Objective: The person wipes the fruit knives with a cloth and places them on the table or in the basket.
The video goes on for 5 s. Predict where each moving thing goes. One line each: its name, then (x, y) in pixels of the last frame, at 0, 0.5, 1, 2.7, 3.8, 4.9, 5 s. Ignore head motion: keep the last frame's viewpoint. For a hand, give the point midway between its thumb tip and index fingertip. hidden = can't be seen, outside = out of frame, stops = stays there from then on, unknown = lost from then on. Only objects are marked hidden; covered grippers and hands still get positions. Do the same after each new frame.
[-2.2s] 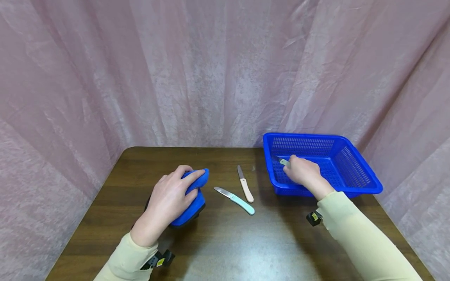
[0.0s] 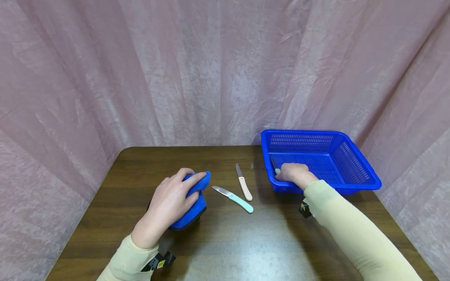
left hand: (200, 181) (200, 182) (201, 182) (205, 184) (208, 186) stops
right hand: (278, 178) (277, 178) (277, 175) (259, 173) (246, 191) (235, 206) (235, 207)

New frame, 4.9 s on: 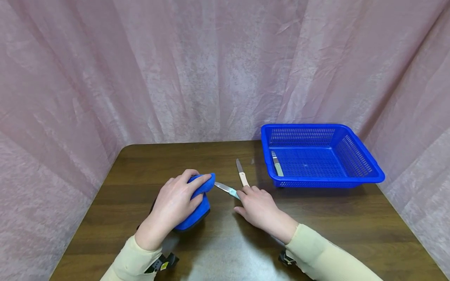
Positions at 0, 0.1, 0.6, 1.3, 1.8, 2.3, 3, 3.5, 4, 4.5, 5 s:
blue cloth: (195, 203) (195, 203) (196, 204) (196, 204) (196, 205) (198, 200) (207, 188) (213, 186) (212, 189) stops
mint blue fruit knife: (234, 193) (234, 193) (235, 194) (235, 194) (237, 197) (239, 188) (241, 174) (241, 171) (239, 171) (240, 174) (240, 177)
right hand: (235, 202) (235, 203) (237, 200) (240, 199) (243, 200) (244, 195) (244, 181) (245, 178) (244, 180) (244, 181) (244, 184)

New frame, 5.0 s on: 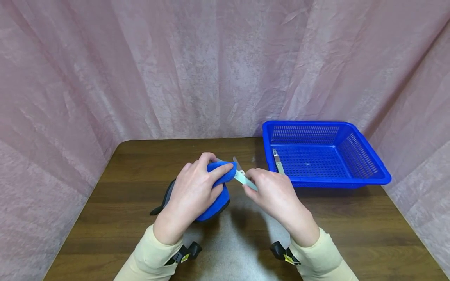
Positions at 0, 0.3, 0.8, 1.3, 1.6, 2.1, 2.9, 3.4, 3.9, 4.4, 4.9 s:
blue cloth: (212, 192) (211, 192) (209, 190) (207, 188) (204, 187) (203, 185) (198, 183) (196, 181) (203, 185) (212, 191) (215, 195)
left hand: (226, 173) (225, 173) (221, 170) (218, 168) (216, 166) (213, 165) (207, 161) (205, 160) (214, 164) (226, 173) (228, 176)

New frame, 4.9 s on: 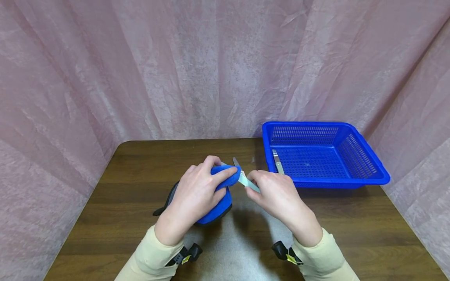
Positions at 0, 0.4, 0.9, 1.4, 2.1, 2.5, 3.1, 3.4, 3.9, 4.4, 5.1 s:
blue cloth: (215, 195) (214, 195) (211, 192) (207, 190) (204, 187) (203, 186) (202, 185) (203, 186) (212, 192) (216, 195) (210, 191)
left hand: (229, 176) (227, 176) (223, 173) (218, 170) (214, 166) (213, 165) (213, 165) (213, 165) (225, 172) (229, 177) (222, 172)

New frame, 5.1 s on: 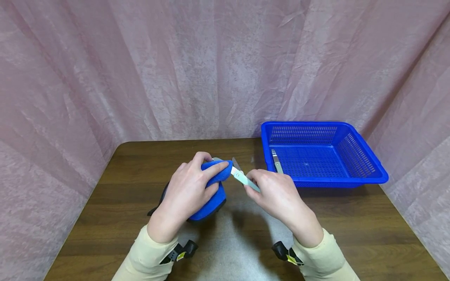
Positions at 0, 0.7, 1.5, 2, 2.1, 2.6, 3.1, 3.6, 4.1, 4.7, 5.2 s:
blue cloth: (209, 191) (203, 187) stops
mint blue fruit knife: (239, 176) (239, 175) (239, 175) (239, 176) (239, 176) (240, 176) (241, 174) (242, 172) (242, 171) (243, 166) (243, 162)
left hand: (221, 171) (214, 167) (209, 164) (207, 163) (207, 162) (208, 163) stops
right hand: (245, 185) (246, 186) (246, 186) (246, 186) (246, 186) (246, 186) (247, 185) (246, 184) (241, 184) (242, 175) (243, 170)

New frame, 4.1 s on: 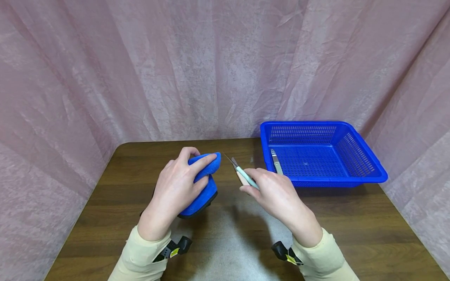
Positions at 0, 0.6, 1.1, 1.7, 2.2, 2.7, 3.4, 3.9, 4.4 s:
blue cloth: (200, 185) (200, 185) (200, 185) (200, 185) (204, 187) (211, 191) stops
left hand: (209, 164) (209, 164) (210, 165) (209, 164) (215, 167) (222, 171) (226, 174) (224, 173) (222, 172)
right hand: (240, 184) (241, 175) (242, 170) (240, 180) stops

